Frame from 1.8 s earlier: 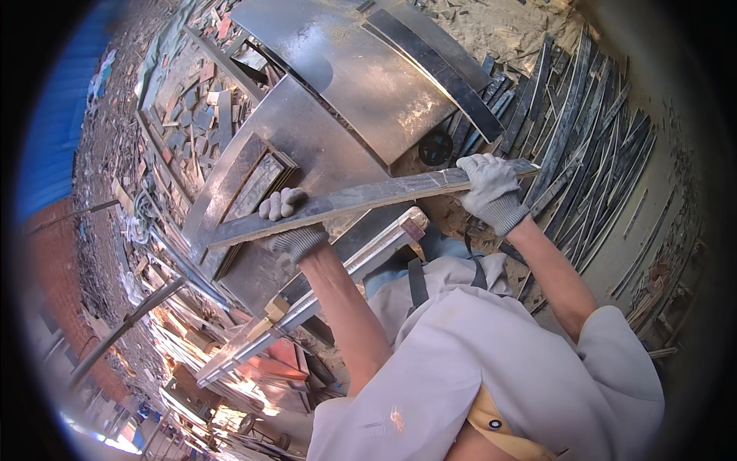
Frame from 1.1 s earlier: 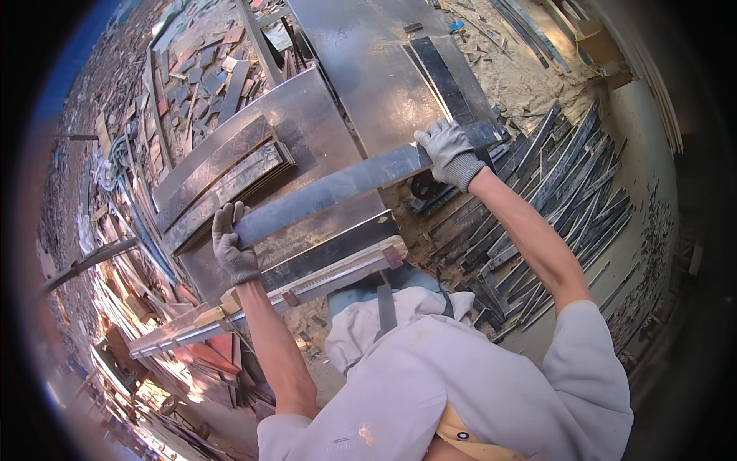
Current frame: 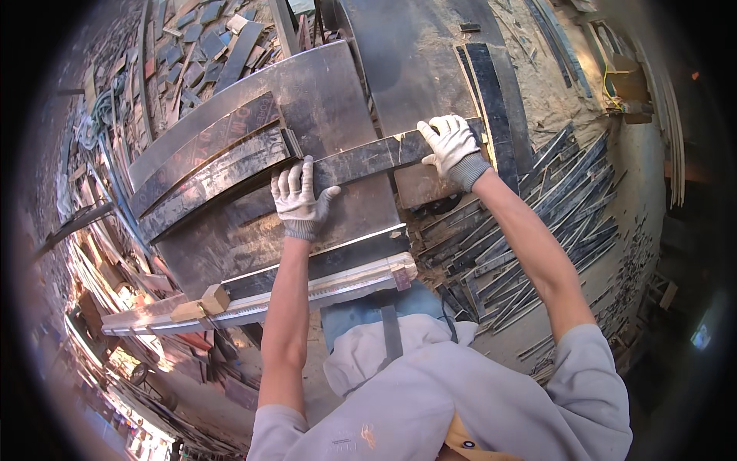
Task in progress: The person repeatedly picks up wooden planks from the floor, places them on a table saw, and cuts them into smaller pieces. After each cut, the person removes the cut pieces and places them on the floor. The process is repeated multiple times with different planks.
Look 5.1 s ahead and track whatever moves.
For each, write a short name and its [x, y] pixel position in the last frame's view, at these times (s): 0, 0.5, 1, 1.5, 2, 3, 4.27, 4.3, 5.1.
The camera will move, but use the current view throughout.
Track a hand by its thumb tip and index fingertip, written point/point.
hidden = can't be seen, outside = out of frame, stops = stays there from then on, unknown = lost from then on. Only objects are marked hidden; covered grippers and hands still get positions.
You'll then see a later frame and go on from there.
long dark plywood plank: [364, 160] [346, 120] [345, 106] [294, 102] [320, 184] [324, 162] [438, 265] [437, 267] hidden
short dark plywood offcut: hidden hidden hidden [418, 70] [450, 74] stops
stacked dark plywood planks: [492, 112] [492, 112] [492, 112] [492, 112] [492, 112] [492, 112] [492, 112] [492, 112] [515, 119]
left hand: [340, 189]/[309, 159] [324, 145]/[298, 116] [320, 134]/[296, 104] [313, 110]/[283, 87] [339, 190]/[326, 178] [239, 174]/[241, 164] [349, 234]/[347, 215] [349, 234]/[347, 215] [327, 273]/[317, 252]
right hand: [425, 161]/[421, 126] [415, 118]/[411, 83] [414, 109]/[411, 73] [409, 86]/[430, 56] [422, 178]/[424, 132] [412, 138]/[417, 127] [432, 264]/[429, 267] [428, 268]/[427, 269] [474, 173]/[516, 164]

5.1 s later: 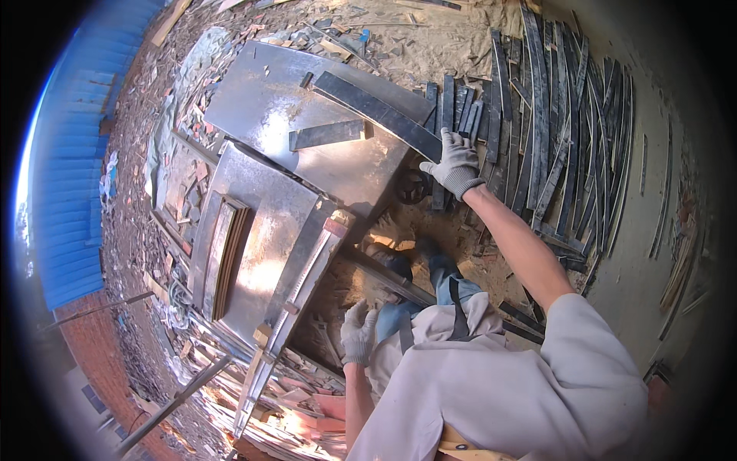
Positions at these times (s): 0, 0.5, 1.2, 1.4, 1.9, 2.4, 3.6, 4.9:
short dark plywood offcut: [329, 135] [329, 135] [329, 135] [329, 135] [339, 154] [317, 210] [371, 283] hidden
stacked dark plywood planks: [386, 115] [411, 122] [519, 191] [494, 169] hidden hidden hidden hidden
left hand: [375, 311]/[363, 301] [380, 312]/[368, 303] [383, 299]/[370, 288] [390, 301]/[378, 289] [374, 319]/[361, 312] [311, 256]/[295, 256] [401, 259]/[399, 259] [458, 310]/[461, 301]
right hand: [427, 167]/[449, 130] [449, 159]/[445, 163] [575, 209]/[570, 192] [535, 152]/[533, 112] [383, 166]/[387, 147] [376, 195]/[372, 185] [438, 288]/[407, 253] [525, 419]/[526, 421]

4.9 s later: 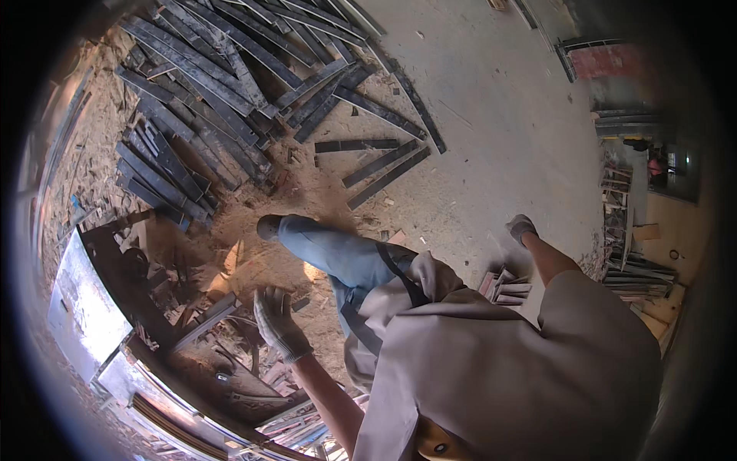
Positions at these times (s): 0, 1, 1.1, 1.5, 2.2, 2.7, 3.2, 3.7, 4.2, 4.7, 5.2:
dark plank with chipped end: [380, 112] [380, 112] [380, 112] [380, 112] [389, 109] [418, 135] [433, 192] [300, 318] [223, 357] [185, 369] [184, 400]
pair of black plywood planks: [385, 171] [379, 165] [382, 162] [385, 187] [369, 112] [423, 150] [434, 160] [385, 165] [263, 132] [228, 117] [120, 220]
left hand: [257, 301]/[258, 286] [425, 209]/[415, 211] [420, 205]/[410, 208] [409, 205]/[399, 208] [408, 203]/[398, 206] [407, 199]/[399, 204] [382, 185]/[390, 168] [241, 329]/[249, 293] [191, 381]/[185, 357] [196, 397]/[177, 373] [204, 405]/[198, 397]
right hand: [506, 227]/[511, 226] [390, 171]/[384, 167] [388, 174]/[383, 169] [382, 182]/[376, 175] [398, 136]/[402, 116] [418, 149]/[420, 150] [455, 177]/[432, 169] [457, 209]/[388, 182] [335, 164]/[291, 150] [266, 140]/[246, 137] [132, 255]/[115, 231]

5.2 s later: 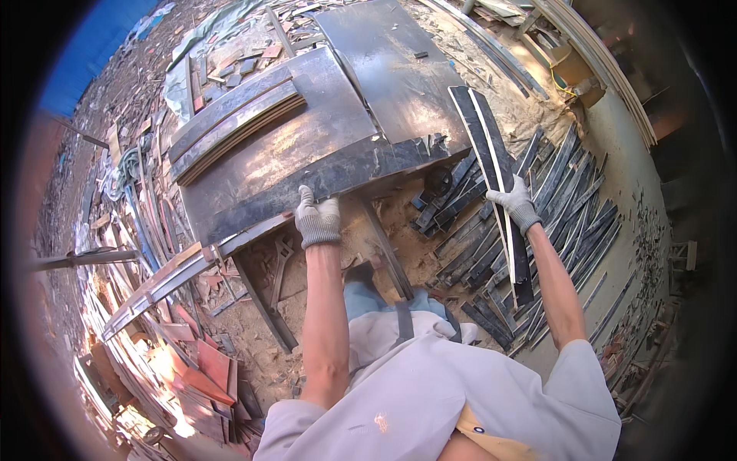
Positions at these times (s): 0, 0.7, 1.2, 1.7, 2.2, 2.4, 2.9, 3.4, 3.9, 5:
dark plank with chipped end: [334, 175] [363, 155] [350, 154] [344, 157] [339, 148] [337, 143] [297, 137] [284, 108] [342, 135] [472, 269]
pair of black plywood planks: [502, 184] [469, 126] [451, 117] stops
short dark plywood offcut: hidden hidden hidden hidden hidden hidden [393, 90] [448, 114] [523, 145] hidden
left hand: [299, 185]/[305, 177] [336, 155]/[345, 154] [341, 161]/[327, 153] [330, 172]/[317, 145] [323, 160]/[313, 136] [321, 155]/[311, 132] [313, 134]/[299, 115] [291, 129]/[271, 105] [352, 156]/[332, 132] [482, 274]/[501, 248]
right hand: [486, 196]/[499, 178] [462, 121]/[465, 115] [426, 110]/[427, 108] [410, 137]/[402, 112] [407, 128]/[399, 105] [405, 124]/[398, 101] [396, 102]/[399, 81] [463, 123]/[445, 127] [526, 156]/[518, 161] [514, 296]/[529, 290]

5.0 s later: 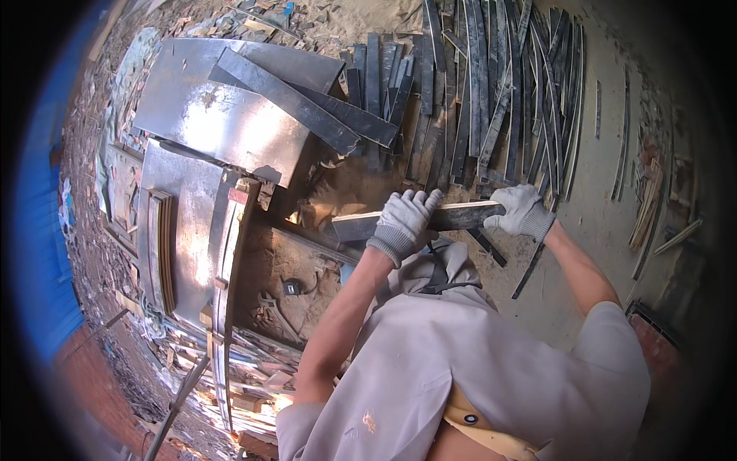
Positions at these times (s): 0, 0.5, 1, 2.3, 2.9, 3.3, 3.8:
dark plank with chipped end: [426, 219] [428, 133] hidden hidden hidden hidden hidden
pair of black plywood planks: [305, 104] [305, 104] [305, 104] [315, 151] [273, 196] [279, 201] [280, 231]
left hand: [430, 231]/[434, 191] [365, 212]/[344, 197] [334, 283]/[316, 279] [277, 200]/[268, 182] [257, 252]/[233, 247] [252, 258]/[236, 252] [251, 280]/[242, 278]
right hand: [484, 225]/[499, 204] [448, 113]/[453, 75] [335, 151]/[336, 101] [411, 125]/[383, 103] [276, 153]/[251, 150] [286, 165]/[266, 164] [292, 236]/[251, 219]

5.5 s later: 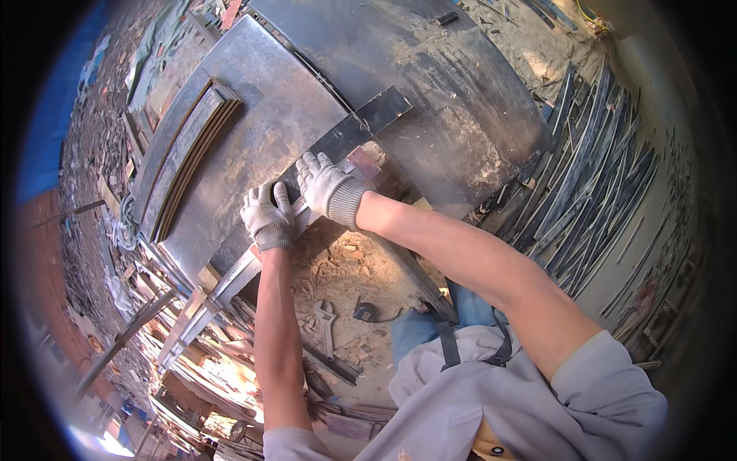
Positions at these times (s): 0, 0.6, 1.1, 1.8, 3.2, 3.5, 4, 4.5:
pair of black plywood planks: [302, 179] [284, 184] [313, 252] [350, 289] [522, 167] stops
small black plywood end pieces: hidden [378, 101] [494, 215] hidden hidden hidden hidden hidden
narrow black plywood plank: hidden [506, 303] [506, 303] [506, 303] [506, 303] [506, 303] [506, 303] [495, 294]
left hand: [281, 188]/[275, 185] [276, 187]/[273, 185] [336, 258]/[322, 250] [387, 312]/[365, 300] [455, 293]/[459, 278] [503, 353]/[510, 337] [501, 334]/[505, 322] [509, 335]/[500, 323]
right hand: [312, 194]/[300, 171] [414, 109]/[405, 91] [500, 240]/[511, 220] [446, 266]/[445, 244] [494, 366]/[492, 365] [482, 382]/[482, 381] [496, 337]/[501, 335] [489, 325]/[493, 319]

